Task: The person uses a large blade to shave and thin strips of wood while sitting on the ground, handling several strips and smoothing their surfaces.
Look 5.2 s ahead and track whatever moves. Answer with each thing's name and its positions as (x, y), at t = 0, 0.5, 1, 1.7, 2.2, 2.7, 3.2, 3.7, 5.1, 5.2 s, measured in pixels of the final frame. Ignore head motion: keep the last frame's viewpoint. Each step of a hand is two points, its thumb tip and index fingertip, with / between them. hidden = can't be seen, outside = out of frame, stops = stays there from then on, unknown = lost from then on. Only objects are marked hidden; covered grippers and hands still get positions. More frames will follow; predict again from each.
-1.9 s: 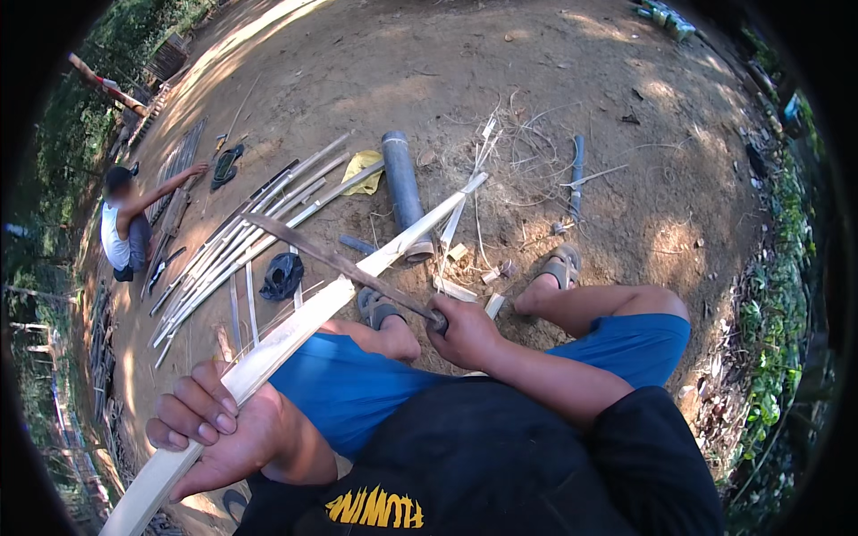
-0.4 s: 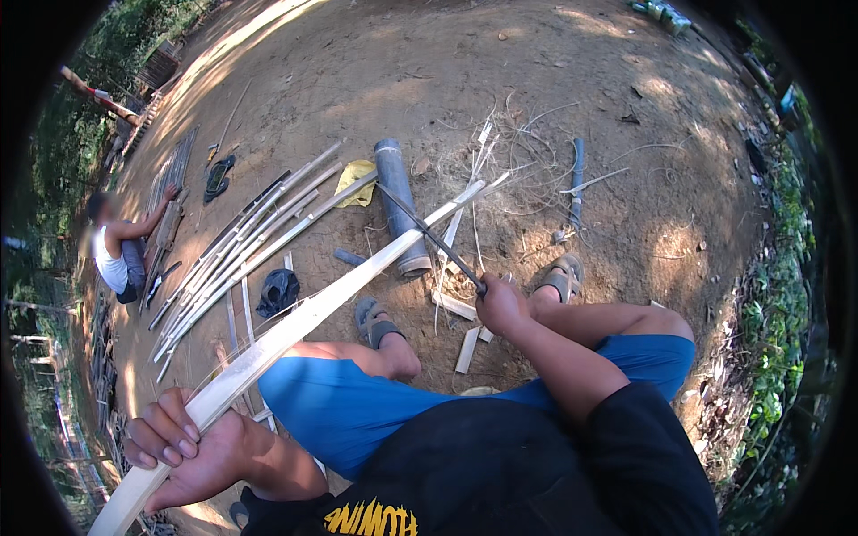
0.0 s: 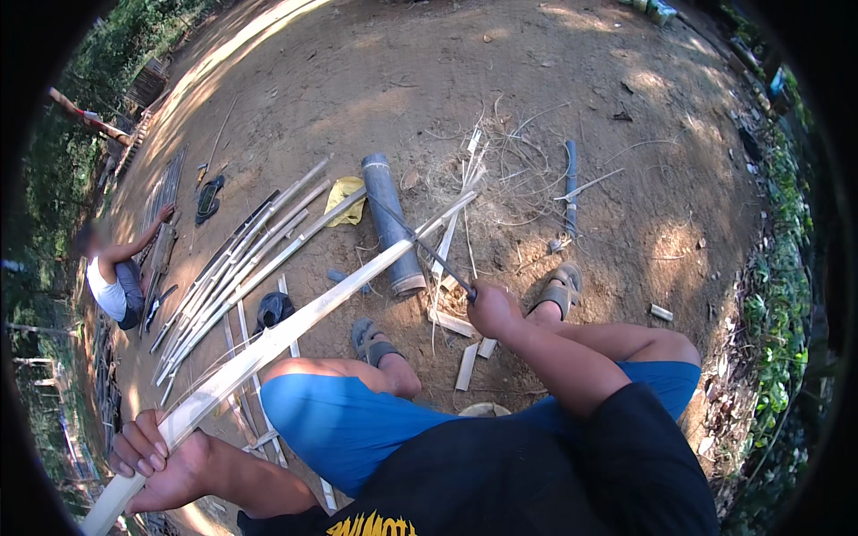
machete with long dark blade: (429, 249) (342, 302) (444, 219) (458, 213) (466, 218) (448, 228) (486, 218) (341, 238) (478, 222) (473, 222)
long split bamboo strip: (302, 319) (300, 299) (295, 292) (295, 284) (304, 277) (301, 274) (298, 272) (285, 281) (292, 288) (290, 292)
left hand: (125, 516)/(131, 471) (86, 483)/(101, 443) (67, 465)/(81, 427) (47, 428)/(61, 395) unknown
right hand: (464, 302)/(466, 297) (438, 300)/(437, 294) (477, 266)/(476, 263) (478, 258)/(479, 255) (484, 250)/(482, 248) (492, 258)/(491, 255) (496, 261)/(497, 260) (406, 284)/(409, 273) (493, 256)/(492, 251) (497, 253)/(497, 248)

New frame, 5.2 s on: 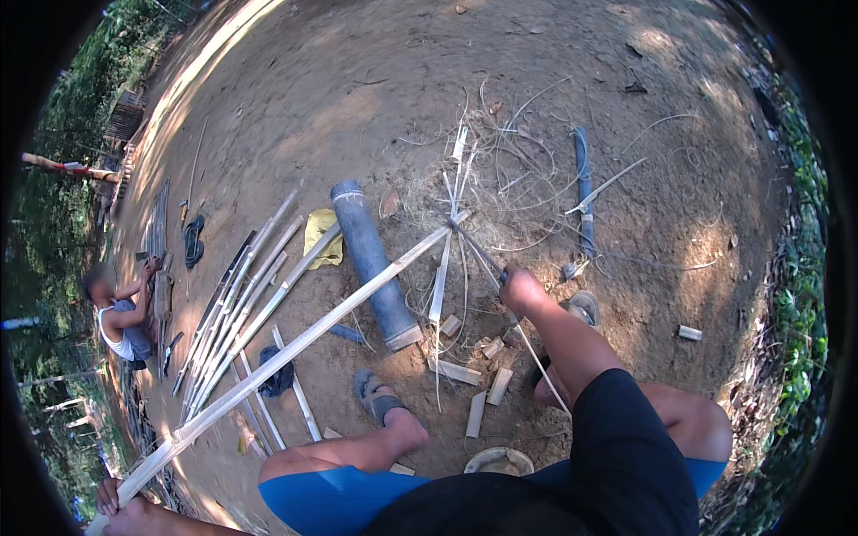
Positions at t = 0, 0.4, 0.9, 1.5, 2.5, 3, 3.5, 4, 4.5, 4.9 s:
machete with long dark blade: (479, 249) (495, 242) (508, 258) (268, 412) (360, 411) (273, 444) (375, 358) (433, 301) (370, 279) (413, 272)
long split bamboo strip: (282, 358) (278, 352) (230, 391) (220, 498) outside (247, 521) (244, 507) (242, 439) (251, 370) (263, 351)
left hand: (96, 521)/(100, 500) (94, 514)/(99, 493) (114, 529)/(115, 502) outside outside outside outside outside (109, 531)/(109, 513) unknown
right hand: (508, 286)/(509, 279) (522, 284)/(522, 278) (490, 306)/(492, 312) (366, 451)/(366, 430) (395, 459)/(397, 442) (381, 481)/(380, 465) (429, 417)/(434, 405) (467, 346)/(463, 335) (445, 316)/(440, 307) (470, 294)/(465, 289)

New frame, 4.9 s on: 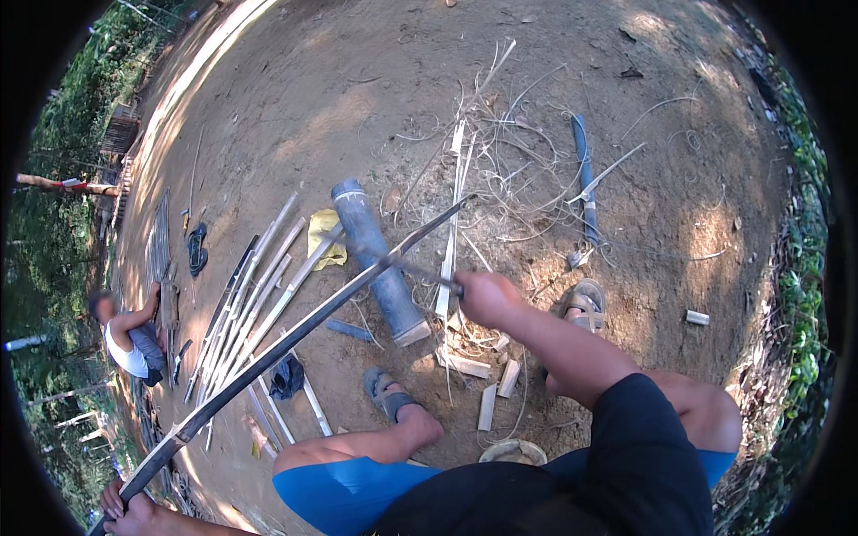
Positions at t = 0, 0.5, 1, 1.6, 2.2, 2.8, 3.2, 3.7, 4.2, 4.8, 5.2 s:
machete with long dark blade: (416, 269) (498, 223) (291, 356) (456, 232) (459, 233) (399, 258) (429, 242) (420, 243) (416, 257) (493, 220) (499, 233)
long split bamboo strip: (271, 356) (269, 348) (268, 363) (271, 360) (273, 354) (277, 351) (280, 353) (278, 355) (280, 358) (276, 356) (266, 375)
left hand: (103, 524)/(106, 507) (94, 509)/(98, 492) (113, 534)/(119, 522) (108, 529)/(115, 520) (100, 514)/(106, 502) (113, 513)/(120, 497) (112, 514)/(119, 500) (110, 515)/(115, 499) (114, 521)/(121, 509) (108, 518)/(113, 504) outside/(133, 529)
right hand: (474, 289)/(469, 284) (521, 264)/(520, 259) (407, 357)/(401, 346) (494, 276)/(493, 269) (515, 267)/(512, 262) (469, 288)/(466, 282) (486, 277)/(483, 272) (463, 281)/(460, 275) (471, 281)/(466, 276) (526, 258)/(525, 252) (500, 289)/(505, 287)

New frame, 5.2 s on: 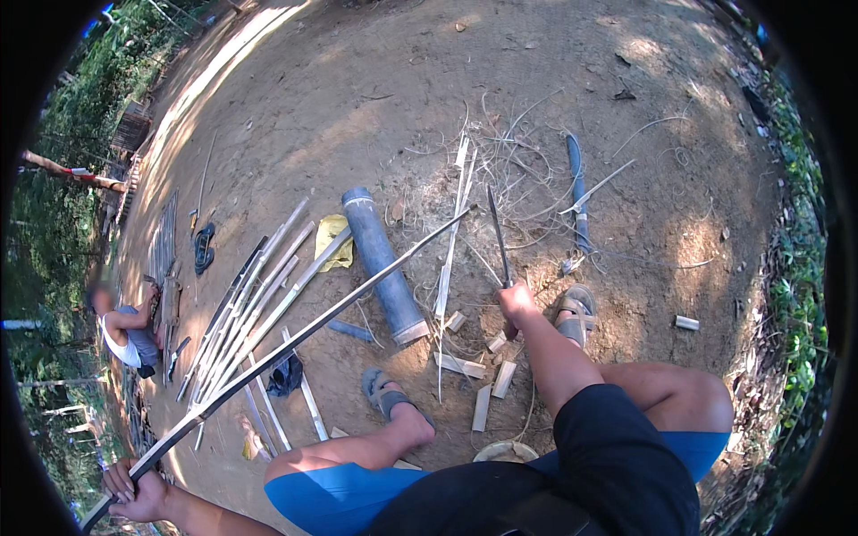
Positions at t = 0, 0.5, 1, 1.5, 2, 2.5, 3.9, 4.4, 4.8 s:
machete with long dark blade: (500, 241) (522, 258) (374, 299) (407, 273) (397, 273) (443, 245) (373, 317) (286, 418) (257, 486)
long split bamboo strip: (272, 358) (258, 388) (270, 400) (288, 373) (287, 361) (291, 347) (232, 464) (254, 515) (252, 512)
left hand: (109, 512)/(116, 495) outside/(122, 514) outside/(137, 530) outside/(126, 529) outside/(111, 508) (91, 506)/(102, 483) outside outside outside
right hand: (500, 294)/(505, 293) (519, 322)/(522, 318) (446, 341)/(447, 331) (468, 315)/(467, 304) (455, 311)/(457, 304) (499, 276)/(497, 270) (422, 377)/(428, 359) (383, 472)/(385, 457) (373, 505)/(367, 496)

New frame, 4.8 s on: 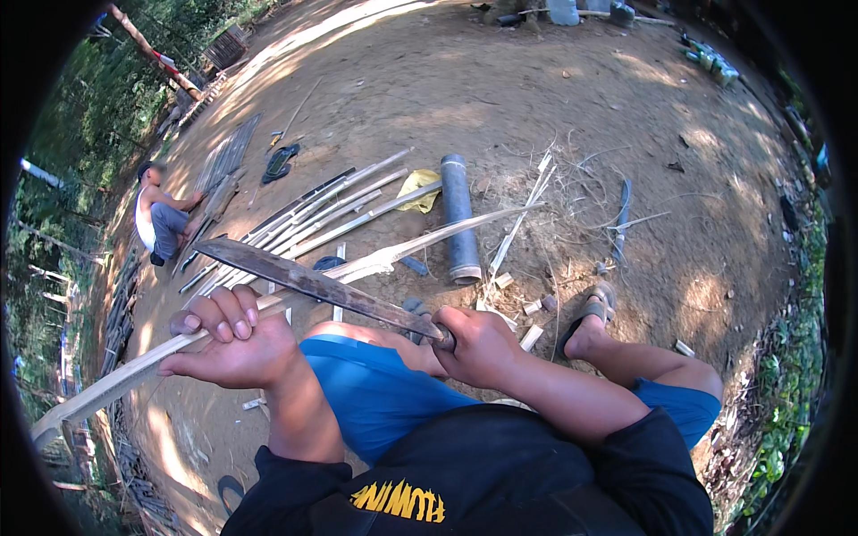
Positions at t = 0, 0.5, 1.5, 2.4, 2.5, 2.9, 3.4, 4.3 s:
machete with long dark blade: (328, 289) (374, 268) (378, 260) (440, 249) (417, 253) (473, 227) (385, 253) (443, 237)
long split bamboo strip: (351, 269) (345, 283) (378, 299) (408, 277) (403, 277) (409, 263) (392, 262) (385, 252)
left hand: (158, 375)/(191, 322) (166, 385)/(201, 336) (180, 426)/(229, 390) (171, 418)/(220, 387) (167, 416)/(215, 386) (162, 391)/(210, 360) (152, 389)/(194, 352) (141, 351)/(175, 330)
right hand: (438, 343)/(441, 326) (462, 328)/(466, 313) (454, 342)/(460, 326) (479, 314)/(482, 297) (468, 318)/(470, 301) (499, 298)/(504, 292) (471, 316)/(474, 303) (499, 294)/(501, 288)

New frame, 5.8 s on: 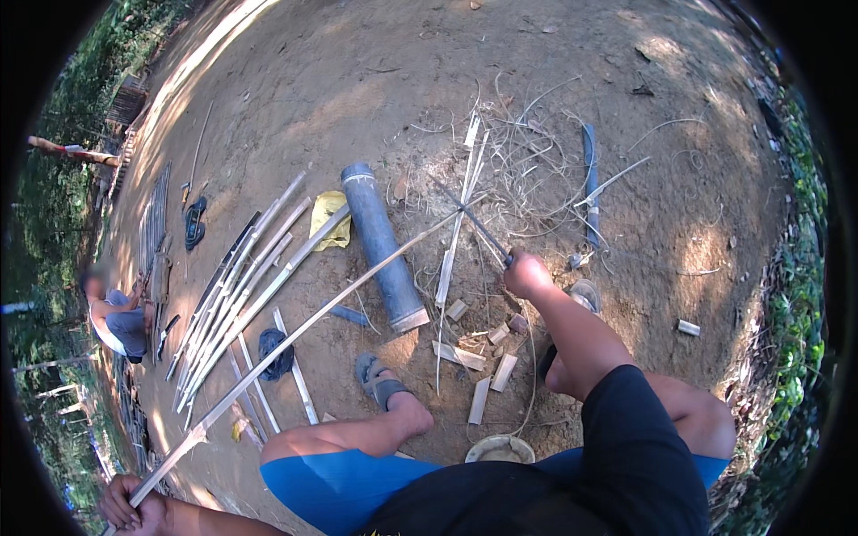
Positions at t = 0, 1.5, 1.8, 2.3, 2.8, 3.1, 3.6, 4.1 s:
machete with long dark blade: (477, 225) (329, 292) (252, 397) (327, 348) (356, 319) (429, 252) (361, 288) (449, 227)
long split bamboo strip: (275, 354) (243, 385) (244, 416) (258, 437) (272, 418) (271, 399) (276, 374) (278, 355)
left hand: (109, 531)/(121, 524) (132, 524)/(131, 500) outside/(153, 528) outside outside outside outside (118, 535)/(127, 522)
right hand: (507, 266)/(507, 260) (402, 341)/(409, 328) (357, 424)/(355, 413) (418, 389)/(410, 375) (445, 361)/(438, 348) (475, 302)/(478, 297) (441, 325)/(438, 316) (490, 276)/(486, 269)

